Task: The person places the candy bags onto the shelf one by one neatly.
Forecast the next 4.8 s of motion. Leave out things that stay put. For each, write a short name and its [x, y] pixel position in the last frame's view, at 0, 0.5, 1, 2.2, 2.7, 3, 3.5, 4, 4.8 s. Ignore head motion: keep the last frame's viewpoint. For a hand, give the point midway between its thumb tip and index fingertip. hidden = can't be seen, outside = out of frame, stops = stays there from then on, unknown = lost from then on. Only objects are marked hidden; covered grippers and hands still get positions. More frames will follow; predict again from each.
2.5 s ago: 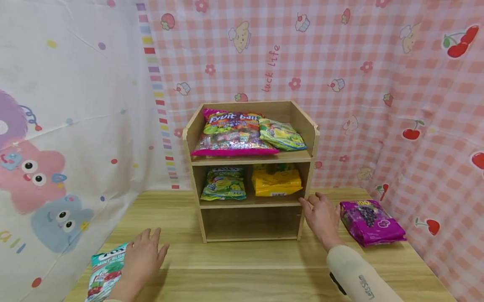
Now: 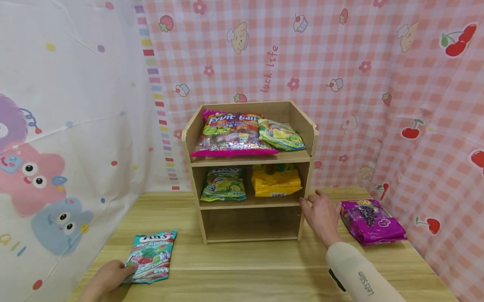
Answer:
teal Fox's mint candy bag: [150, 257] [153, 255] hidden [203, 265] [226, 240] [225, 238] [225, 238] [227, 230] [227, 228]

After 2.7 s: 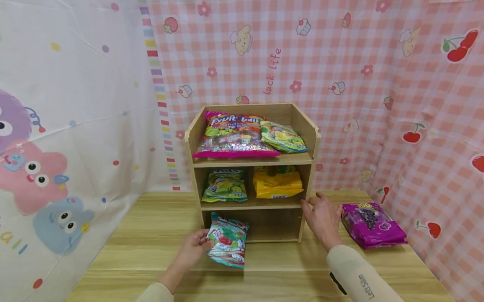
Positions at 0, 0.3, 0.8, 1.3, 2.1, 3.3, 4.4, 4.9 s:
teal Fox's mint candy bag: [227, 241] [226, 239] [226, 239] [228, 231] [227, 229] [229, 224] stops
left hand: [214, 233] [213, 236] [225, 247] [225, 240] [237, 252] [238, 250] [228, 248] [204, 234]

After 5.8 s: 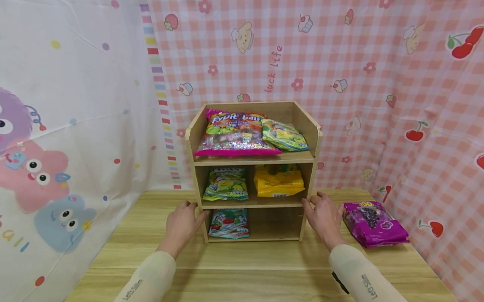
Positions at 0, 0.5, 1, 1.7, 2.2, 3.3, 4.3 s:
right hand: [302, 197] [302, 197] [302, 197] [302, 198] [302, 197] [344, 211] [349, 226]

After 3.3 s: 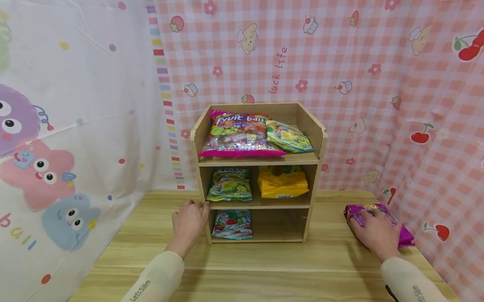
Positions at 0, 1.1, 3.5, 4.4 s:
purple grape candy bag: [379, 225] [371, 226] [350, 236] [337, 238]
right hand: [348, 213] [353, 228] [359, 241] [346, 241]

